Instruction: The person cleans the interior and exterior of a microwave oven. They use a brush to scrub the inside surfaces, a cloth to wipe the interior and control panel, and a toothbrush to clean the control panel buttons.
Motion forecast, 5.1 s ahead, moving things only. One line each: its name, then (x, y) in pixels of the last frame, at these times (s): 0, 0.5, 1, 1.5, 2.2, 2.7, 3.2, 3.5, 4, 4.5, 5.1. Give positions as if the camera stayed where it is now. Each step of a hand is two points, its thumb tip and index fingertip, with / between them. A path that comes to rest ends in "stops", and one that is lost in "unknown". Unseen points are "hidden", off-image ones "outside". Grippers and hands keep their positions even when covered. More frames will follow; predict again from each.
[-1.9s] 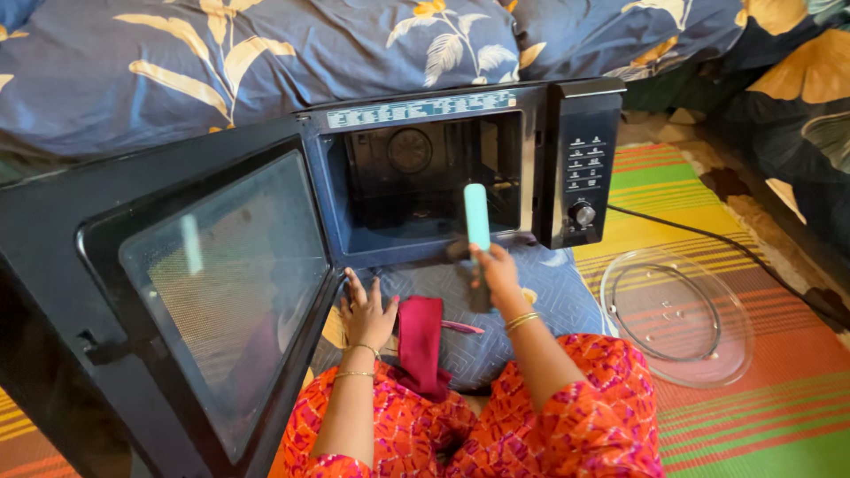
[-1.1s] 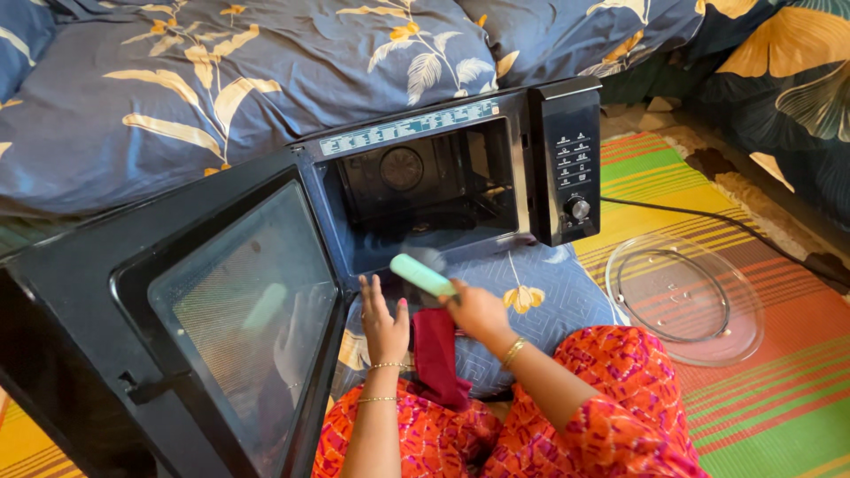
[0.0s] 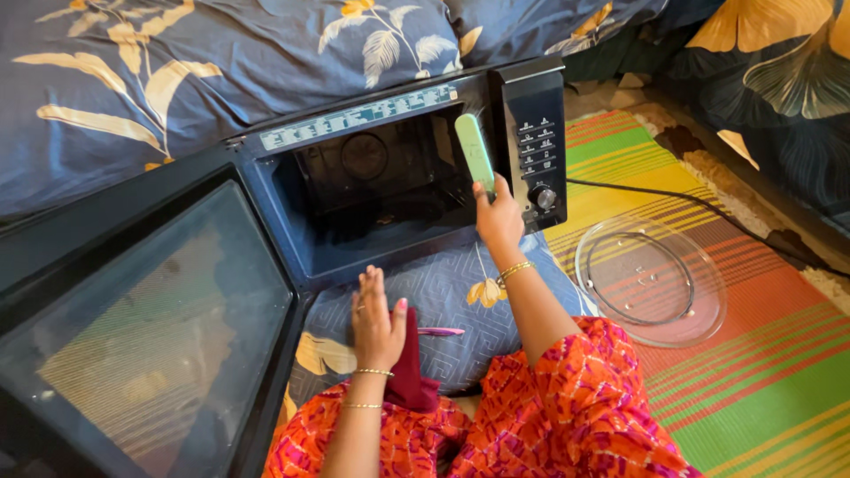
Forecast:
mint green hand brush: (478, 162) (480, 204) (452, 227) (422, 249) (364, 281) (402, 252) (484, 225) (479, 229) (409, 288) (440, 242) (423, 254)
left hand: (402, 300)/(376, 269) (427, 306)/(397, 275) (388, 293)/(342, 280) (321, 309)/(323, 293) (313, 310)/(333, 282) (315, 309)/(333, 280) (309, 310)/(327, 284) (347, 309)/(332, 291) (416, 317)/(405, 308) (403, 311)/(413, 293) (359, 301)/(351, 283)
right hand: (477, 183)/(492, 172) (480, 224)/(493, 211) (460, 245)/(471, 234) (432, 267)/(443, 256) (380, 294)/(385, 293) (408, 260)/(411, 264) (490, 245)/(496, 242) (485, 253)/(498, 233) (429, 301)/(433, 277) (450, 267)/(461, 237) (437, 280)/(435, 253)

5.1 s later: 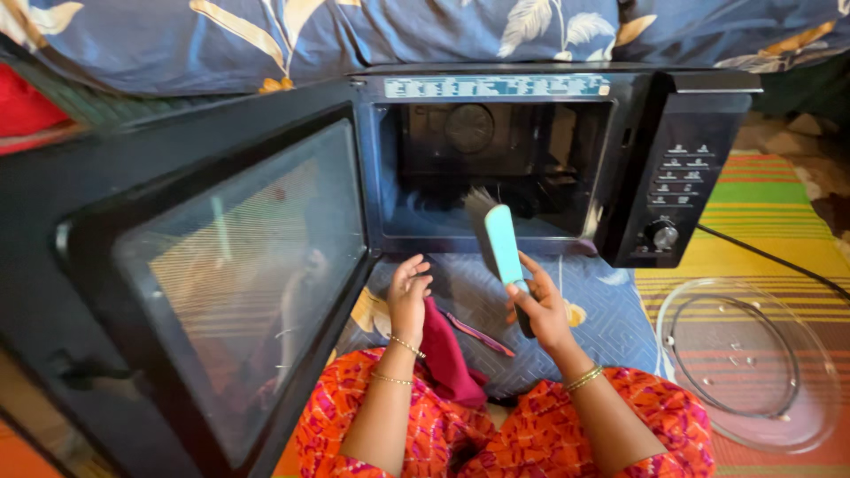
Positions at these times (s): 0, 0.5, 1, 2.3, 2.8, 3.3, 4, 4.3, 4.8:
mint green hand brush: (505, 255) (405, 173) (403, 161) (395, 180) (397, 207) (397, 223) (444, 141) (533, 145) (604, 132)
left hand: (422, 279)/(420, 259) (379, 273)/(384, 257) (364, 282)/(381, 259) (361, 279)/(382, 255) (364, 275)/(383, 254) (361, 277)/(383, 254) (428, 270)/(395, 256) (456, 280)/(416, 251) (498, 299)/(479, 259)
right hand: (512, 288)/(517, 257) (408, 198)/(404, 186) (406, 186)/(403, 173) (396, 203)/(394, 199) (399, 228)/(394, 224) (402, 243)/(396, 241) (446, 167)/(445, 164) (528, 172)/(529, 168) (591, 170)/(627, 152)

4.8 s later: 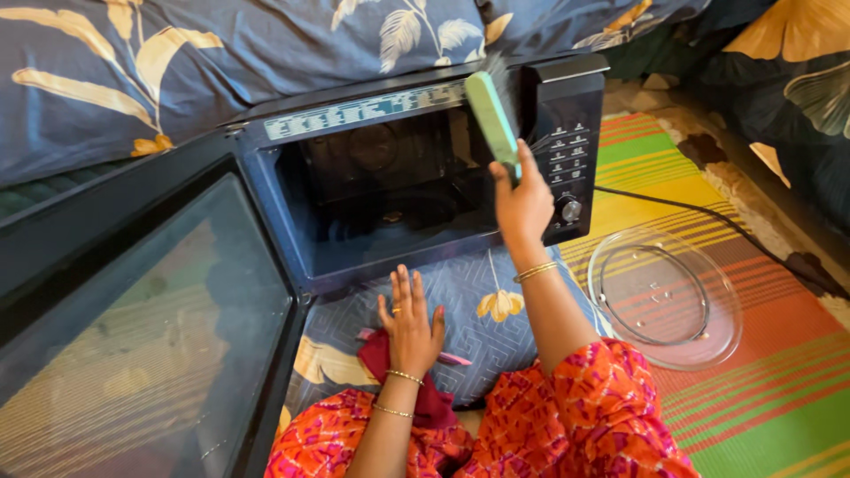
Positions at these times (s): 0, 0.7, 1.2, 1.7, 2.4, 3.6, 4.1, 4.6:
mint green hand brush: (495, 126) (497, 195) (475, 257) (425, 292) (412, 298) (446, 317) stops
crimson cloth: (405, 378) (405, 378) (405, 378) (405, 378) (405, 378) (424, 381) (447, 356) (444, 344)
left hand: (441, 307)/(413, 273) (438, 306)/(415, 275) (427, 300)/(395, 271) (402, 312)/(361, 281) (392, 315)/(350, 287) (405, 350)/(393, 354) (431, 345)/(425, 327) (394, 342)/(401, 339)
right hand: (494, 164)/(522, 140) (497, 227)/(520, 207) (486, 282)/(498, 266) (444, 314)/(436, 316) (433, 324)/(434, 306) (451, 358)/(451, 347) (460, 353)/(456, 342) (483, 304)/(463, 298)

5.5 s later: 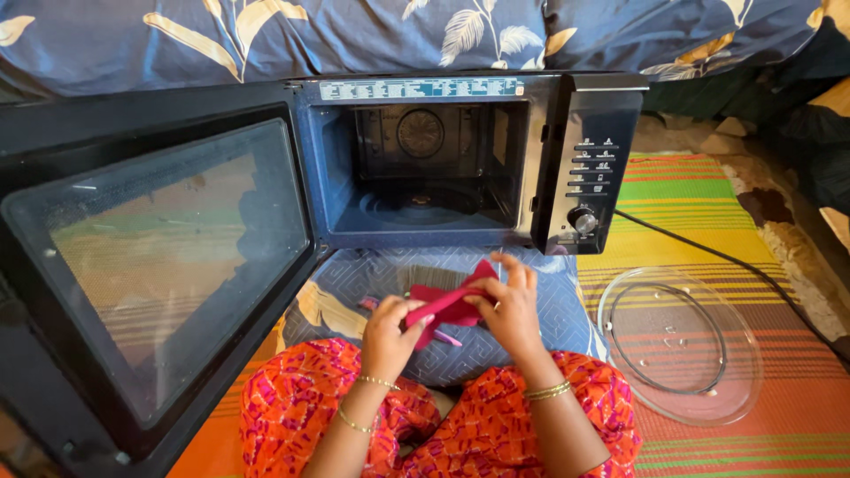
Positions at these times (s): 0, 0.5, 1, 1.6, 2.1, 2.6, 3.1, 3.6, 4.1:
crimson cloth: (449, 304) (468, 230) (410, 236) (363, 232) (458, 237) (500, 203) (514, 121) (505, 144) (500, 177)
left hand: (430, 319)/(424, 307) (440, 238)/(427, 220) (337, 265)/(339, 259) (362, 262)/(335, 263) (364, 267)/(320, 270) (414, 271)/(378, 238) (500, 267)/(478, 224) (495, 275)/(475, 228) (494, 274)/(474, 228)
right hand: (469, 298)/(473, 285) (452, 252)/(451, 215) (395, 255)/(395, 223) (355, 243)/(351, 223) (454, 244)/(449, 227) (515, 213)/(515, 186) (508, 141)/(526, 102) (512, 162)/(522, 125) (502, 192)/(517, 162)

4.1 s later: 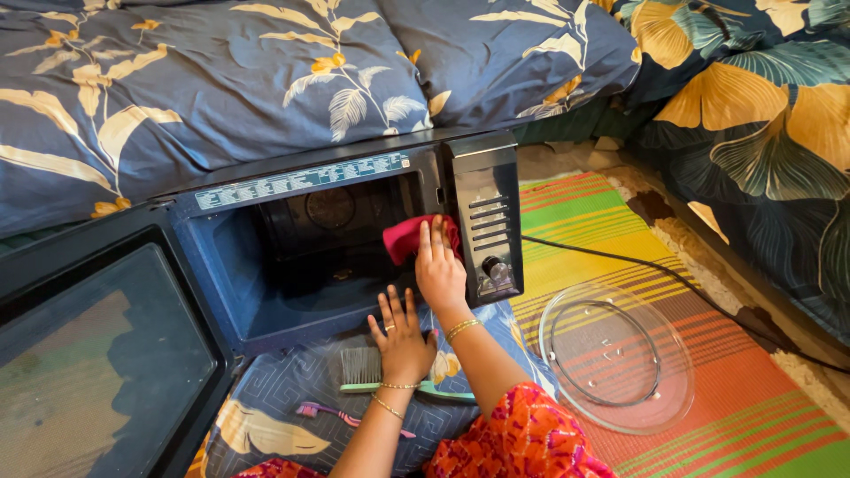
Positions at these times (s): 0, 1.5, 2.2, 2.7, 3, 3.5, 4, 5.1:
crimson cloth: (416, 238) (375, 153) (393, 166) (377, 170) (332, 171) (230, 195) (274, 185) (421, 209)
left hand: (435, 333)/(404, 291) (376, 173)/(367, 162) (428, 162)/(423, 160) (379, 170)/(390, 136) (336, 174)/(343, 141) (227, 207)/(217, 158) (295, 201)/(266, 153) (451, 238)/(446, 188)
right hand: (422, 250)/(429, 220) (455, 291)/(464, 263) (457, 290)/(454, 273) (438, 308)/(439, 277) (430, 316)/(431, 280) (427, 320)/(428, 286) (424, 317)/(428, 290) (454, 286)/(452, 286)

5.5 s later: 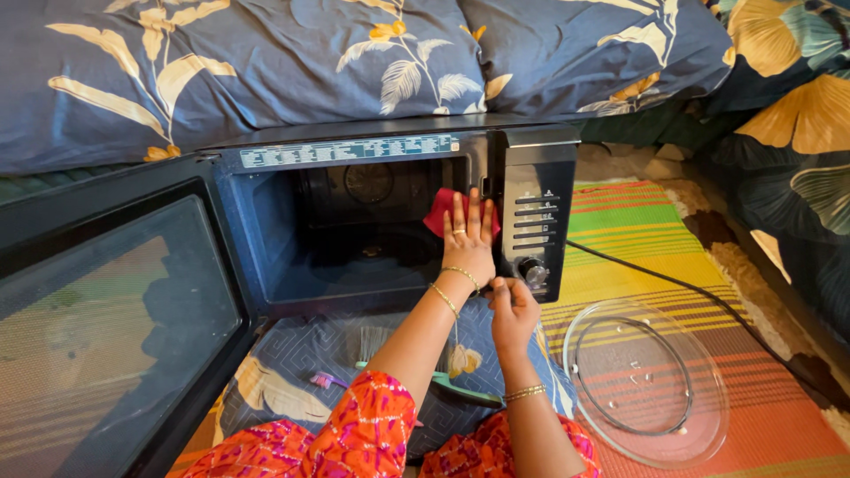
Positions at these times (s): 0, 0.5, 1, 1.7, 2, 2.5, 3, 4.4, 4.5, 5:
mint green hand brush: (438, 380) (438, 380) (438, 380) (438, 380) (438, 380) (438, 380) (438, 380) (433, 365) (453, 359) (470, 357)
crimson cloth: (458, 215) (460, 257) (464, 273) (466, 280) (455, 285) (443, 282) (428, 284) (356, 295) (349, 296) (308, 297)
left hand: (491, 254)/(486, 200) (488, 297)/(483, 243) (489, 305)/(481, 258) (478, 293)/(459, 270) (463, 302)/(455, 273) (451, 306)/(445, 274) (433, 308)/(427, 274) (366, 314)/(355, 283) (360, 314)/(349, 282) (319, 318)/(302, 285)
right hand: (500, 279)/(492, 283) (527, 276)/(515, 277) (527, 277)/(516, 279) (509, 280)/(499, 280) (476, 290)/(475, 278) (456, 299)/(460, 281) (447, 301)/(451, 278) (435, 375)/(415, 336) (451, 363)/(438, 326) (448, 337)/(456, 307)

